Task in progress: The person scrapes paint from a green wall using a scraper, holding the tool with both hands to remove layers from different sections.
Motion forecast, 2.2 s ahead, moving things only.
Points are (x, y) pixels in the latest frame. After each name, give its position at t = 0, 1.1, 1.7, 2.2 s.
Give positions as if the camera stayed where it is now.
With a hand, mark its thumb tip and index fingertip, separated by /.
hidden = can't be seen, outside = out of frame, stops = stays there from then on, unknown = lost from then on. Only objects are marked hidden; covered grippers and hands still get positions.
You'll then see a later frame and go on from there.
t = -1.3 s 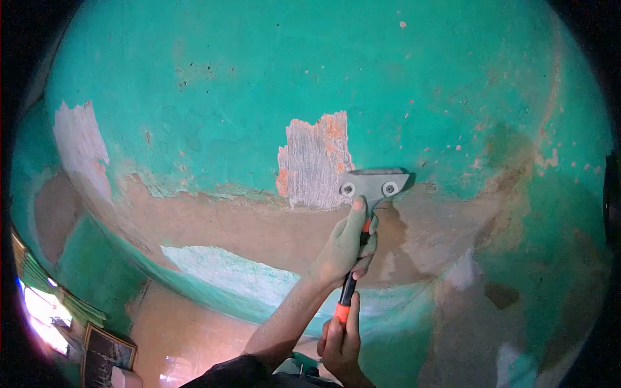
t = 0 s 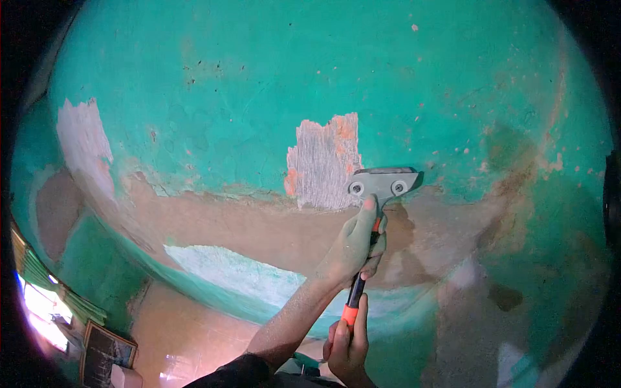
left hand: (368, 198)/(380, 233) (374, 191)/(386, 226) (362, 185)/(388, 216) (370, 181)/(386, 217)

